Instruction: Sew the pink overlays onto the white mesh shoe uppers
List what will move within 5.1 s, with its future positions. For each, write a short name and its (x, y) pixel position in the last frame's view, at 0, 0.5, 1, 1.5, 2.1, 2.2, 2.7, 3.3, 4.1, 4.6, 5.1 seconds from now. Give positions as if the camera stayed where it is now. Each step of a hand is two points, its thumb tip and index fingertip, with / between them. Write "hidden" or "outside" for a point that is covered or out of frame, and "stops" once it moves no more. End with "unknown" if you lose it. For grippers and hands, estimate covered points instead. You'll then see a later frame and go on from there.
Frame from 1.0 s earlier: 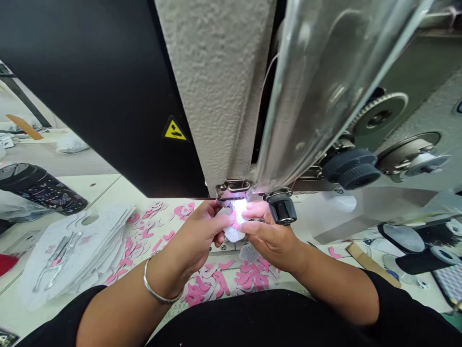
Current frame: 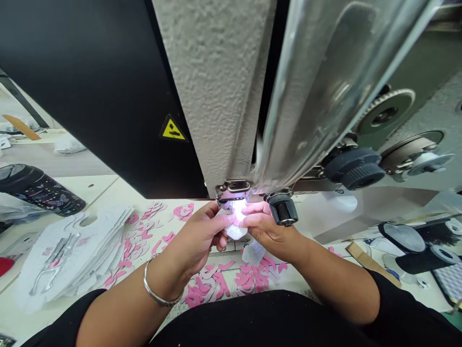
left hand: (236, 213)/(231, 218) (235, 213)/(230, 216) (230, 211)/(228, 214) (229, 211)/(228, 211) (232, 211)/(228, 214) (231, 212)/(227, 214) (232, 214)/(229, 215) (230, 212)/(225, 218) (230, 203)/(221, 212) (227, 233)/(222, 236) (232, 233)/(225, 242)
right hand: (248, 224)/(241, 227) (247, 221)/(239, 227) (247, 227)/(234, 219) (248, 226)/(234, 219) (249, 225)/(236, 218) (251, 224)/(237, 218) (252, 223)/(239, 218) (250, 226)/(237, 217) (250, 228)/(236, 217) (250, 227)/(240, 219) (258, 230)/(247, 222)

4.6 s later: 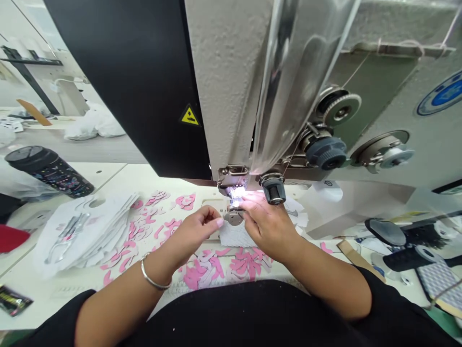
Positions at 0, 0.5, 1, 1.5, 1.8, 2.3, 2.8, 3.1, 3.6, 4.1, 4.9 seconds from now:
white mesh shoe upper: (242, 224) (243, 222) (260, 208) (261, 207) (261, 207) (261, 207) (261, 207) (261, 207) (244, 209) (243, 213) (240, 213)
pink curved overlay: hidden hidden hidden hidden (232, 250) (227, 252) (230, 252) (229, 254) (229, 211) stops
left hand: (225, 219)/(220, 222) (229, 218)/(222, 226) (226, 207)/(220, 216) (225, 236)/(219, 241) (233, 252)/(228, 248) (220, 249)/(221, 248) (224, 253)/(223, 257) (230, 251)/(225, 248) (226, 205)/(219, 208) (232, 205)/(223, 209) (232, 208)/(223, 210)
right hand: (246, 215)/(238, 207) (254, 217)/(244, 209) (255, 249)/(246, 251) (244, 246)/(241, 248) (233, 253)/(236, 253) (247, 245)/(243, 247) (234, 255)/(234, 251) (230, 255)/(239, 257) (246, 227)/(243, 208) (246, 225)/(240, 210) (251, 225)/(235, 216)

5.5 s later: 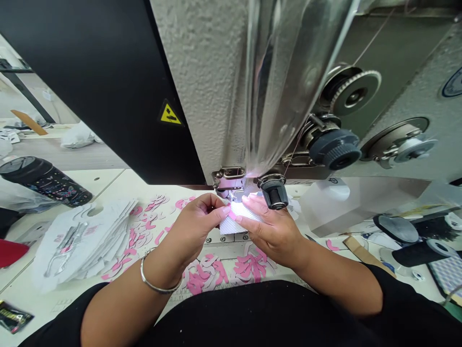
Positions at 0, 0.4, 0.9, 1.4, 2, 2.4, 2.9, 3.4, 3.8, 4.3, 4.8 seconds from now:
white mesh shoe upper: (240, 215) (240, 216) (240, 217) (240, 213) (241, 212) (241, 211) (240, 210) (245, 210) (246, 208) (243, 210) (244, 205)
pink curved overlay: (231, 214) (232, 215) (234, 215) (235, 208) (235, 207) (236, 206) (236, 205) (238, 206) (238, 204) hidden hidden
left hand: (232, 207)/(223, 212) (233, 209)/(223, 213) (234, 207)/(229, 210) (234, 203)/(229, 207) (234, 205)/(230, 206) (233, 205)/(229, 207) (231, 220)/(227, 208) (232, 224)/(240, 213) (228, 219)/(236, 210) (222, 215)/(232, 207) (221, 207)/(225, 203)
right hand: (252, 225)/(237, 218) (254, 226)/(237, 220) (257, 224)/(239, 220) (258, 218)/(240, 215) (254, 216)/(243, 215) (254, 218)/(243, 216) (258, 214)/(242, 214) (266, 215)/(239, 213) (262, 222)/(239, 212) (249, 231)/(233, 211) (245, 216)/(238, 206)

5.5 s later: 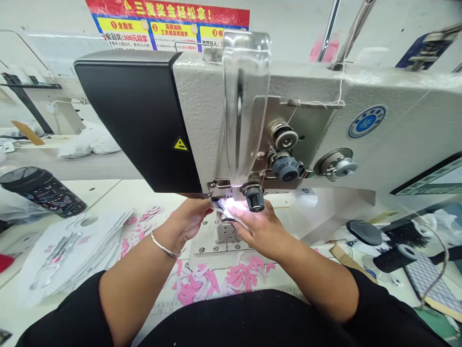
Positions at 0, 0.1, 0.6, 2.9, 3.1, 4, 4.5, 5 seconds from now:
white mesh shoe upper: (232, 211) (232, 212) (237, 247) (227, 231) (236, 220) (231, 237) stops
pink curved overlay: hidden hidden hidden (150, 213) (195, 251) (223, 219) (223, 222) (223, 224)
left hand: (223, 199)/(224, 197) (220, 201)/(220, 204) (223, 262)/(228, 260) (148, 213)/(147, 218) (187, 242)/(184, 247) (224, 213)/(217, 218) (221, 216)/(215, 219) (222, 217)/(217, 219)
right hand: (236, 224)/(229, 212) (236, 229)/(228, 214) (239, 224)/(235, 207) (236, 233)/(227, 223) (225, 261)/(221, 249) (240, 227)/(232, 221) (241, 227)/(232, 224) (240, 230)/(228, 227)

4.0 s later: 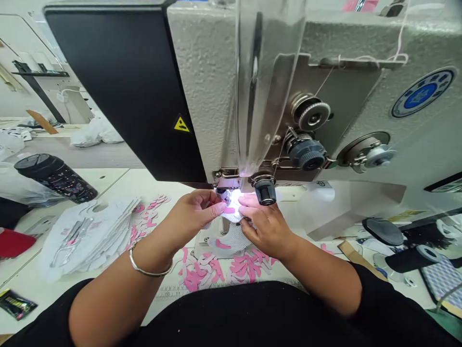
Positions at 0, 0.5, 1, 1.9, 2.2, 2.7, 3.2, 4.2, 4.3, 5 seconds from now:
white mesh shoe upper: (237, 229) (236, 228) (236, 228) (233, 226) (235, 229) (244, 225) (245, 225) (245, 223) (245, 223) (234, 224)
pink curved overlay: hidden hidden hidden hidden (206, 227) (213, 223) (216, 226) (216, 224) (216, 223) (213, 206)
pink curved overlay: (222, 245) (223, 246) (223, 245) (222, 248) (226, 251) (239, 249) (244, 250) (244, 250) (245, 250) (220, 242)
left hand: (230, 204)/(223, 209) (227, 207)/(221, 211) (228, 208)/(222, 210) (225, 209)/(224, 206) (230, 204)/(225, 201) (232, 204)/(226, 199) (233, 204)/(227, 198) (230, 204)/(227, 197) (230, 203)/(226, 198) (228, 198)/(223, 200)
right hand: (246, 219)/(238, 213) (247, 220)/(238, 216) (246, 222)/(233, 219) (245, 222)/(230, 218) (247, 219)/(233, 217) (250, 212)/(234, 211) (250, 211)/(237, 210) (252, 210)/(240, 207) (252, 210)/(240, 207) (248, 215)/(234, 210)

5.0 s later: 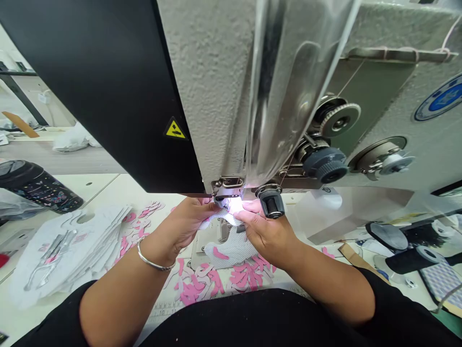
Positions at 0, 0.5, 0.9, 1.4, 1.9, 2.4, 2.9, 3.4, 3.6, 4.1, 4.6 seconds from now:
pink curved overlay: (210, 215) (208, 203) hidden hidden hidden hidden hidden hidden hidden hidden hidden
pink curved overlay: (219, 254) (210, 249) (207, 245) (205, 243) hidden hidden hidden hidden hidden hidden hidden
left hand: (227, 206)/(221, 208) (213, 212)/(212, 222) (230, 213)/(229, 216) (230, 213)/(231, 216) (227, 217)/(219, 222) (225, 218)/(218, 222) (216, 221)/(227, 224) (225, 221)/(227, 215) (223, 224)/(228, 216) (222, 228)/(230, 215) (221, 222)/(226, 213)
right hand: (248, 223)/(234, 218) (245, 230)/(231, 217) (242, 230)/(234, 216) (243, 229)/(235, 214) stops

